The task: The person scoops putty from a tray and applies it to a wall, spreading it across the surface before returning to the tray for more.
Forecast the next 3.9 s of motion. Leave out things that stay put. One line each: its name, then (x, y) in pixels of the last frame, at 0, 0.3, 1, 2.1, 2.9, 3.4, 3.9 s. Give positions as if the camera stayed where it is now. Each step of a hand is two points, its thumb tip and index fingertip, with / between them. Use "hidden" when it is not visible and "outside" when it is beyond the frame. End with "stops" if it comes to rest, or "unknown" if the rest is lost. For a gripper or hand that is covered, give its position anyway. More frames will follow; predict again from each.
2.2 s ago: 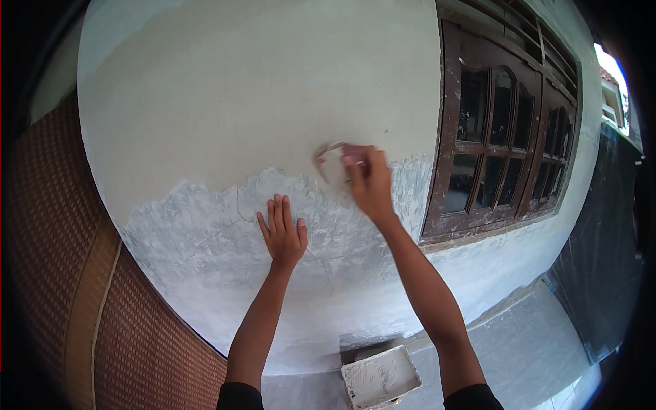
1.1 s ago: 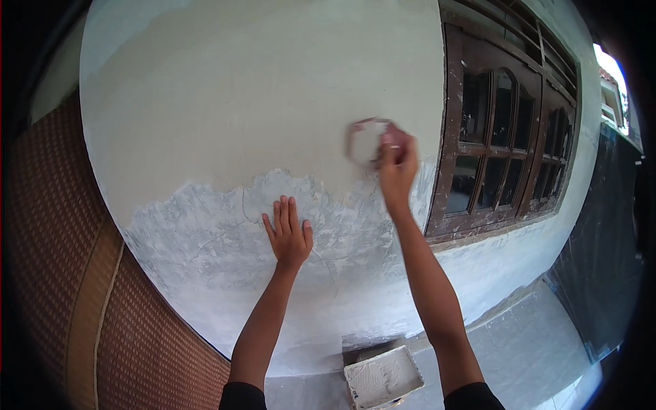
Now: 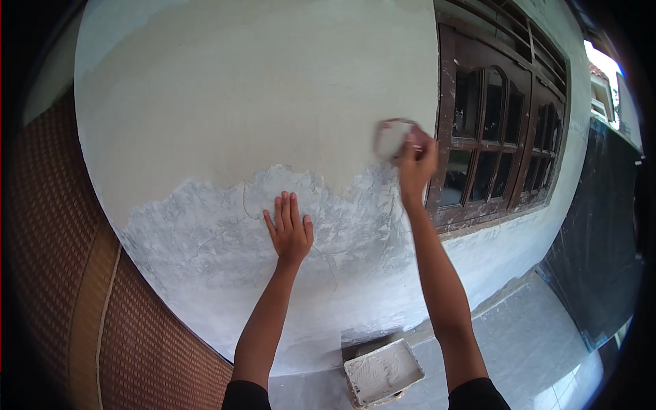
reddish putty scraper: (400, 140) (371, 133) (424, 145) (396, 370) (367, 359) (359, 362) (354, 371)
left hand: (305, 217)/(291, 196) (305, 218)/(292, 197) (306, 223)/(294, 199) (335, 386)/(335, 383) (348, 390)/(345, 384) (350, 389)/(350, 383) (349, 389)/(350, 383)
right hand: (401, 136)/(405, 133) (381, 126)/(384, 123) (432, 140)/(436, 141) (400, 365)/(401, 365) (371, 360)/(367, 358) (362, 364)/(359, 362) (356, 371)/(356, 369)

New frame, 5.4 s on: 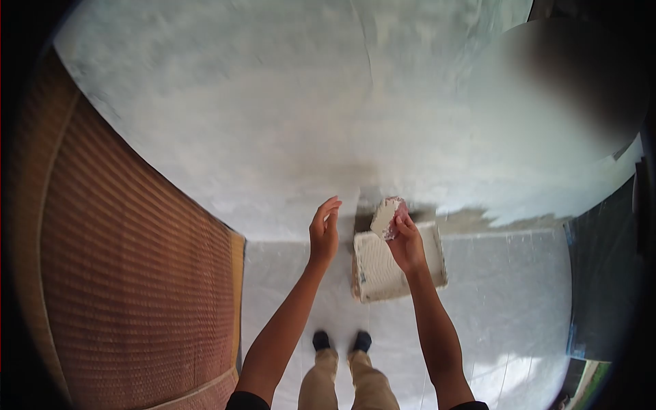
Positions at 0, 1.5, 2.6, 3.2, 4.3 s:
reddish putty scraper: (388, 218) hidden outside hidden hidden
left hand: (333, 210)/(336, 198) outside outside outside outside

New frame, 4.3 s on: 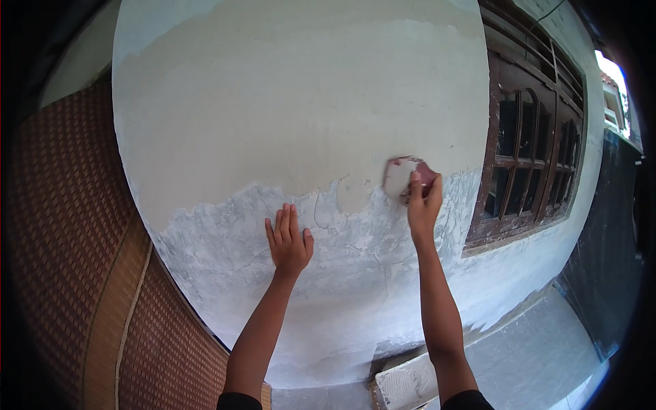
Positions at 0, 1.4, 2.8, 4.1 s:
reddish putty scraper: (409, 177) (384, 188) (411, 183) (412, 177)
right hand: (416, 171)/(415, 175) (396, 185)/(401, 181) (422, 177)/(424, 177) (426, 169)/(429, 168)

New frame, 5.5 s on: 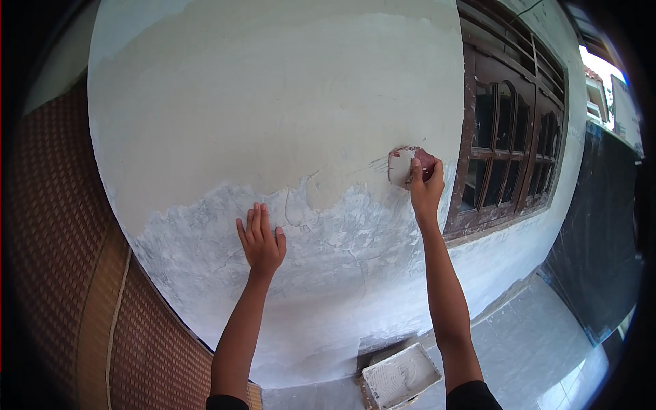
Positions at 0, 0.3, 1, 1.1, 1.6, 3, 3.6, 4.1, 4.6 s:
reddish putty scraper: (409, 166) (408, 166) (405, 164) (404, 166) (404, 165) (411, 159) (411, 164) (393, 167) (362, 171)
right hand: (415, 161)/(423, 159) (414, 161)/(422, 158) (413, 159)/(416, 157) (412, 160)/(416, 158) (412, 158)/(414, 158) (417, 153)/(423, 151) (420, 157)/(423, 156) (407, 157)/(413, 154) (375, 164)/(379, 161)

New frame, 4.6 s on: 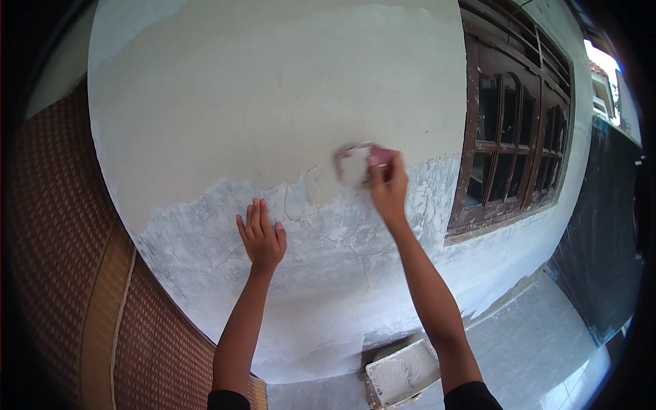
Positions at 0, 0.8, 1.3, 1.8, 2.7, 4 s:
reddish putty scraper: (362, 165) (392, 161) (394, 161) (383, 162) (387, 164) (402, 162)
right hand: (374, 158)/(379, 155) (397, 155)/(400, 154) (402, 156)/(404, 155) (399, 155)/(402, 152) (403, 162)/(403, 157) (413, 160)/(413, 155)

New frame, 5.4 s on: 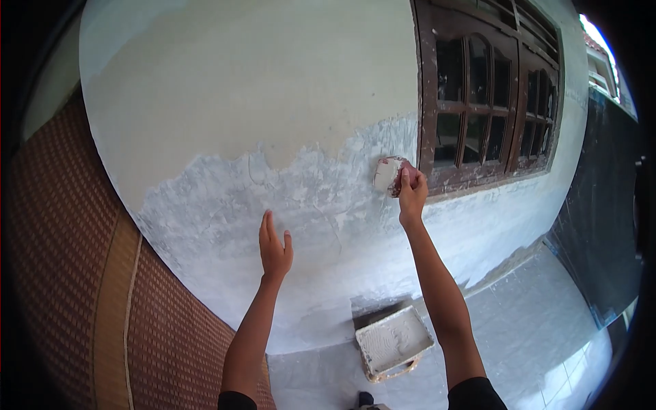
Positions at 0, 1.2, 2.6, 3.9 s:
reddish putty scraper: (394, 176) (397, 332) (371, 346) (387, 347)
left hand: (284, 233)/(270, 212) (358, 358)/(356, 353) (363, 358)/(361, 351) (355, 354)/(354, 348)
right hand: (405, 169)/(406, 169) (400, 329)/(402, 327) (375, 347)/(373, 344) (391, 342)/(388, 342)

